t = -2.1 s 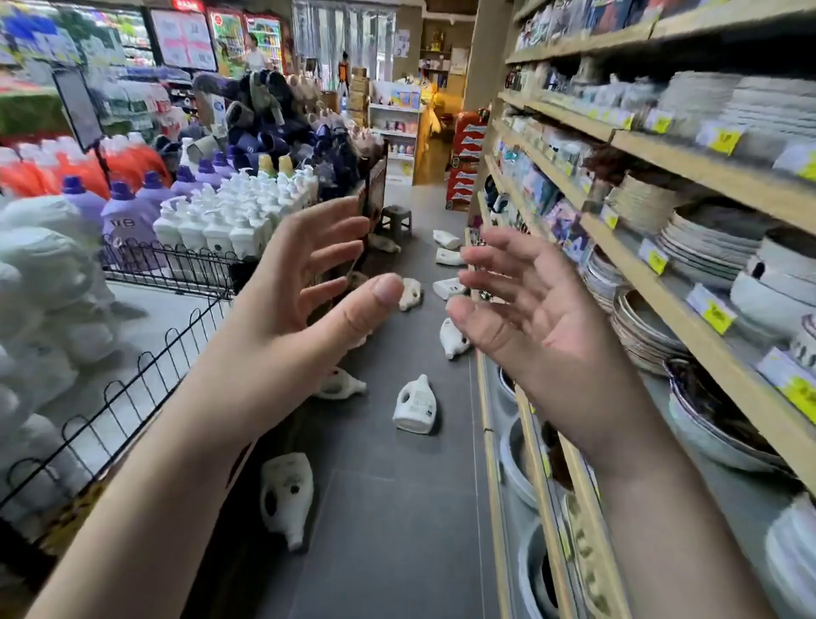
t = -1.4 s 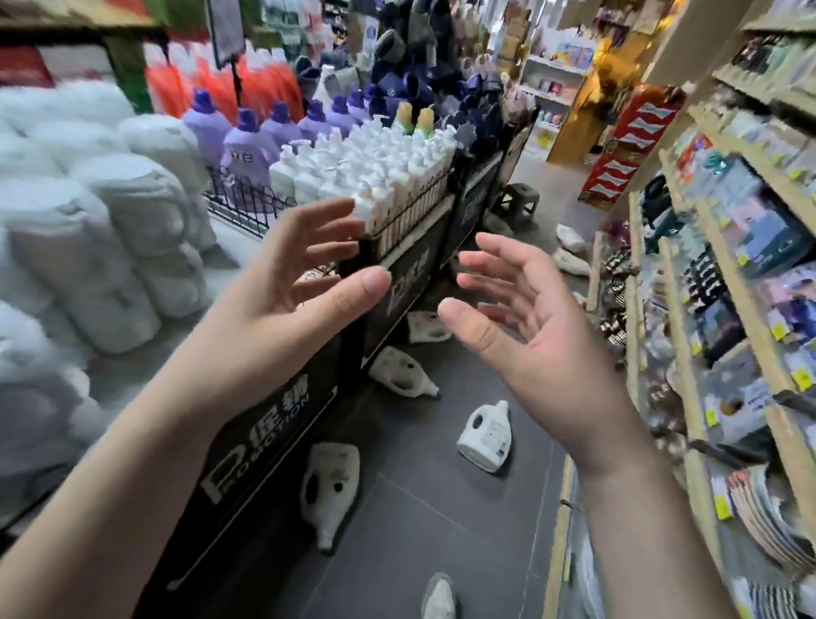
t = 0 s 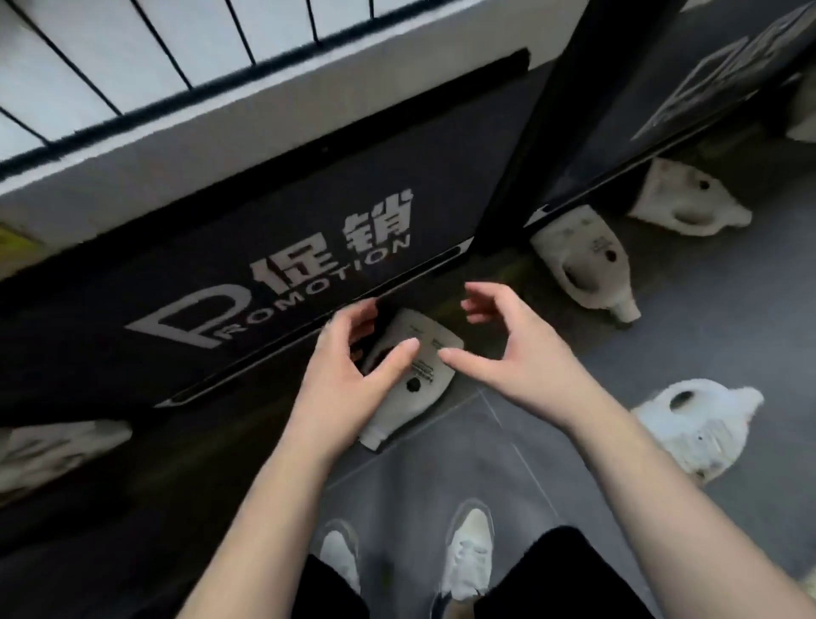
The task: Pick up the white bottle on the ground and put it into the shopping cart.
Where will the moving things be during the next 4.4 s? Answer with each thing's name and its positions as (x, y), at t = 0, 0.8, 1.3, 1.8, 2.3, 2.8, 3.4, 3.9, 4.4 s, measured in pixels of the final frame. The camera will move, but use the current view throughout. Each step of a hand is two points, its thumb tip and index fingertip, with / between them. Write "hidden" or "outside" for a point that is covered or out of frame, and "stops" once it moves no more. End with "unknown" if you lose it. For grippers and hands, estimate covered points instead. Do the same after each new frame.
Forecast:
white laundry detergent bottle: (411, 373) (404, 376) (421, 387) (423, 403) (418, 416) (408, 419) (412, 375) stops
left hand: (422, 346)/(380, 298) (399, 393)/(359, 378) (394, 392)/(379, 353) (386, 385)/(357, 408) (404, 378)/(375, 362) (400, 387)/(377, 392) (406, 373)/(377, 347) (403, 402)/(390, 347) (400, 405)/(389, 345)
right hand: (441, 358)/(462, 286) (407, 356)/(425, 315) (437, 379)/(476, 370) (408, 384)/(427, 349) (414, 390)/(455, 382) (408, 386)/(431, 375) (420, 369)/(449, 337) (425, 401)/(438, 351) (424, 402)/(437, 354)

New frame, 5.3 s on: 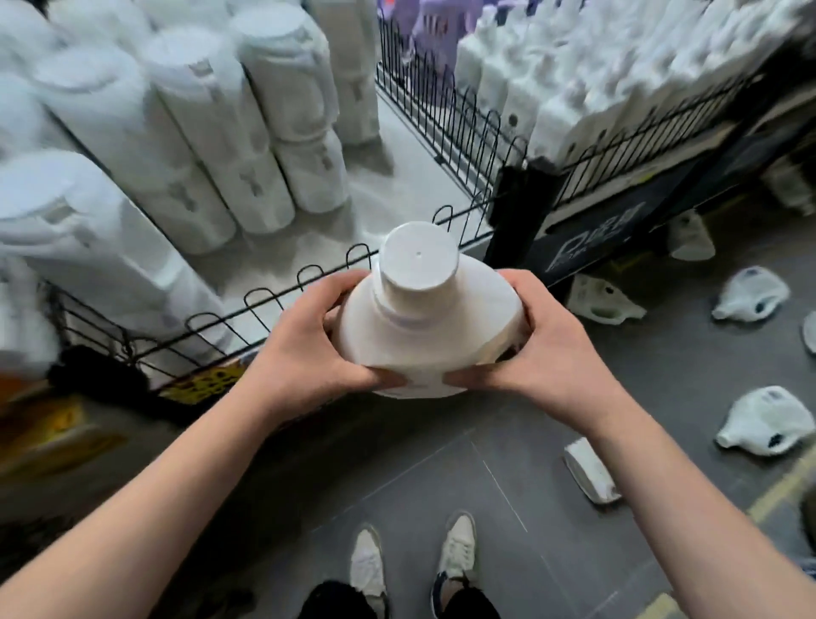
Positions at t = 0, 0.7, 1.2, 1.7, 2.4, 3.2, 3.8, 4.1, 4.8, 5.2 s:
white laundry detergent bottle: (427, 322) (11, 428) hidden hidden hidden outside outside outside outside outside
left hand: (398, 388)/(383, 284) (116, 523)/outside unknown
right hand: (446, 385)/(472, 290) (155, 515)/(148, 274) unknown

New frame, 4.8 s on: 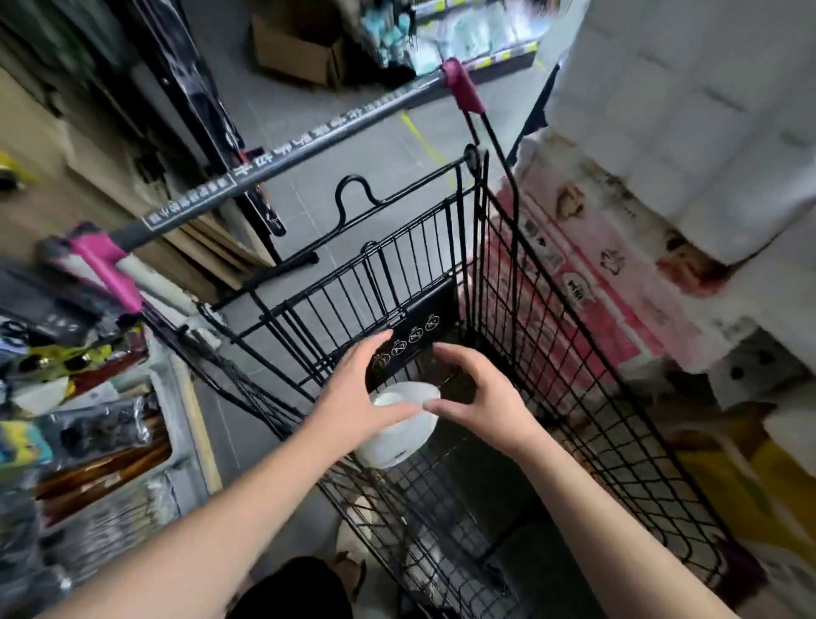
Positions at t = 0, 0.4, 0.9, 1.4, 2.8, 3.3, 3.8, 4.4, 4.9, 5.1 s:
left hand: (420, 407)/(393, 330) (506, 341)/(512, 154) unknown
right hand: (423, 404)/(434, 346) (552, 349)/(614, 227) unknown

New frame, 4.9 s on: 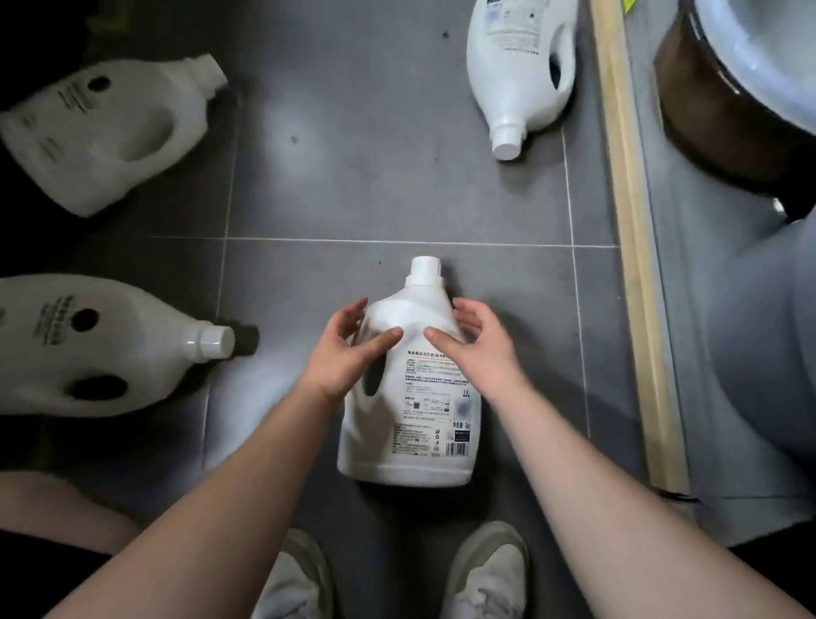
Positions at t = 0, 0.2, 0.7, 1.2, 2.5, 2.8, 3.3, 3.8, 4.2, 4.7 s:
white laundry detergent bottle: (412, 385) (412, 384) (411, 386) (413, 290) (400, 325) (411, 303) hidden hidden hidden hidden
left hand: (412, 334)/(371, 303) (405, 345)/(371, 310) (406, 350)/(366, 315) (407, 289)/(361, 224) (393, 387)/(372, 290) (399, 390)/(361, 243) unknown
right hand: (424, 336)/(449, 305) (426, 351)/(452, 326) (426, 351)/(453, 340) (432, 293)/(469, 253) (418, 383)/(450, 304) (431, 383)/(474, 280) unknown

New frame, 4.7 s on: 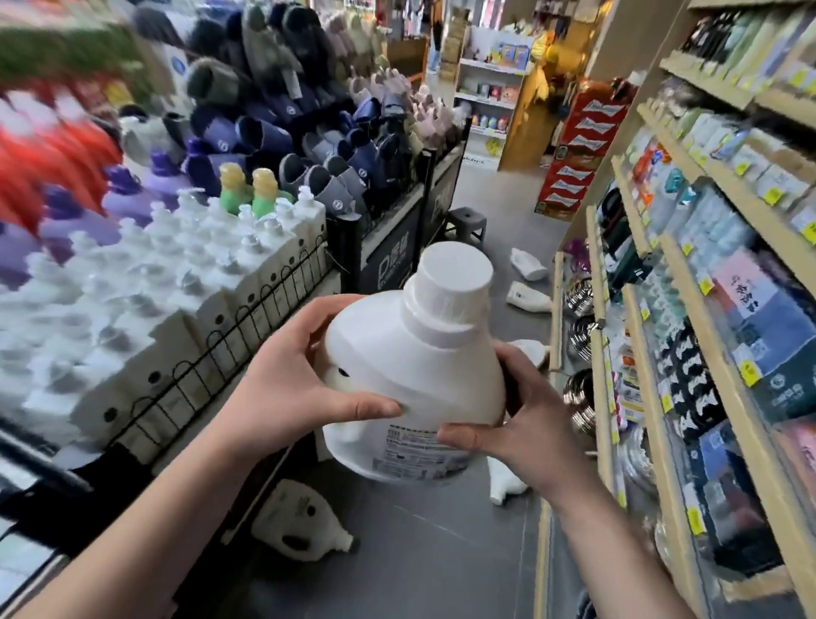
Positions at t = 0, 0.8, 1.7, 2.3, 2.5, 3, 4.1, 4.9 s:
white laundry detergent bottle: (414, 376) outside hidden hidden hidden hidden hidden hidden
right hand: (435, 442)/(465, 351) outside unknown

